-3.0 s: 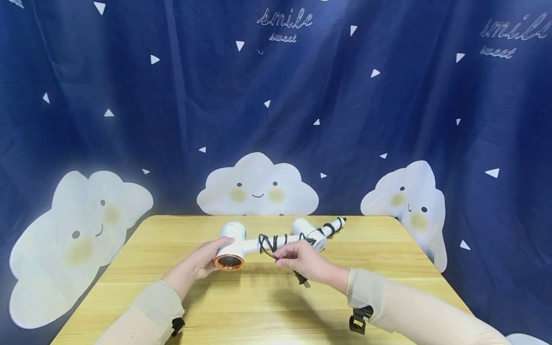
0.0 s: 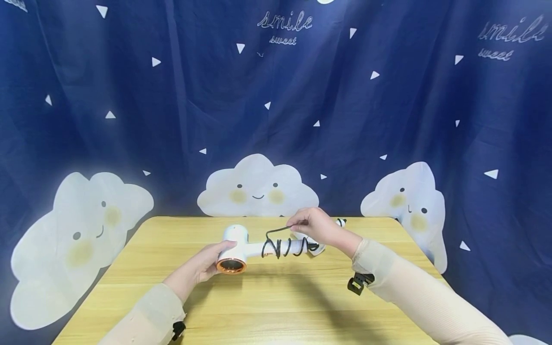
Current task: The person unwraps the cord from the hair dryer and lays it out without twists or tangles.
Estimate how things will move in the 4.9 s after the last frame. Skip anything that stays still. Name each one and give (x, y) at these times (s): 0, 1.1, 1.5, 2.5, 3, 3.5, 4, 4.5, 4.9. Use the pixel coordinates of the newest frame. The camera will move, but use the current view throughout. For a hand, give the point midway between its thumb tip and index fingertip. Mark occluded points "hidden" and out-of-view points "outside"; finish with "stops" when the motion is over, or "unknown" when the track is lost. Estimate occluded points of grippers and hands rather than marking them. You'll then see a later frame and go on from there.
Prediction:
right hand: (288, 229) (293, 229) (293, 232) (292, 237) (294, 239) (297, 245) (296, 255) (292, 259) (290, 264)

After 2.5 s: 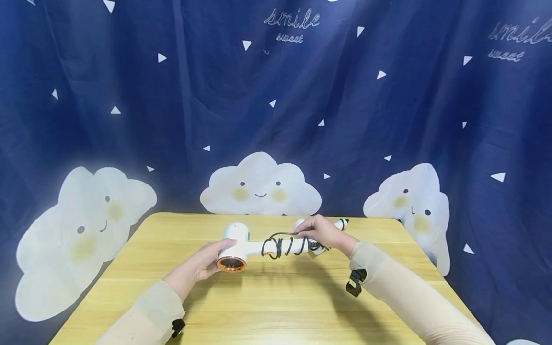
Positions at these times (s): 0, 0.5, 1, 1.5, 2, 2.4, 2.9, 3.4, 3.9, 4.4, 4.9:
right hand: (295, 236) (297, 238) (299, 244) (298, 254) (294, 258) (292, 263) (291, 269) (291, 273) (289, 278) stops

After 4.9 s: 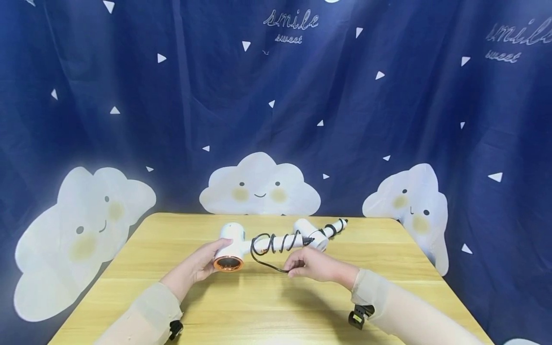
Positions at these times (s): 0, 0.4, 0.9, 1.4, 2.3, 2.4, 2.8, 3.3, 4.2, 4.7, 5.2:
right hand: (286, 277) (283, 271) (285, 261) (287, 247) (291, 230) (292, 228) (295, 225) (297, 221) (299, 221) (299, 223) (297, 226)

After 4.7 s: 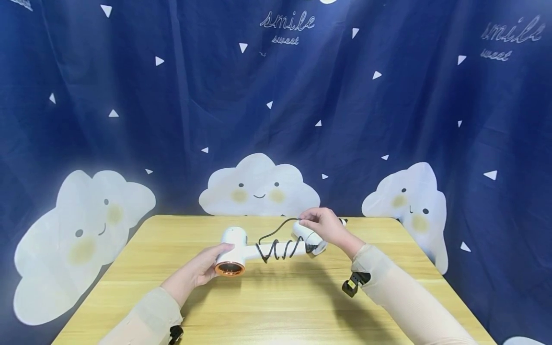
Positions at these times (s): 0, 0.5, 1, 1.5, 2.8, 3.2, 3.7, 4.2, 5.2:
right hand: (298, 223) (296, 226) (297, 228) (297, 234) (295, 254) (293, 257) (292, 263) (291, 269) (289, 272)

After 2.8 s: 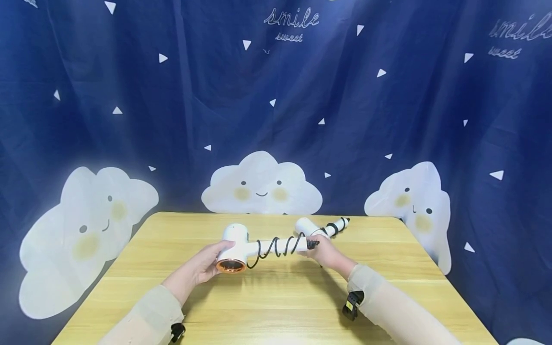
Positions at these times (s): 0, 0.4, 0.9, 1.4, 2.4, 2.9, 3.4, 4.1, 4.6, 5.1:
right hand: (297, 253) (295, 256) (294, 262) (293, 268) (291, 271) (290, 267) (289, 261) (287, 245) (291, 235) (292, 224)

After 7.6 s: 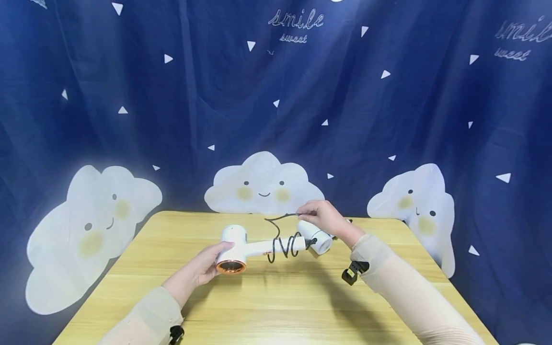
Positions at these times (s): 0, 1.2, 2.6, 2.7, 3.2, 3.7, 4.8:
black power cord with plug: (281, 241) (286, 243) (288, 244) (288, 244) (287, 245) (288, 246) (290, 249)
right hand: (297, 217) (298, 227) (304, 244) (306, 247) (305, 252) (311, 256) (331, 265)

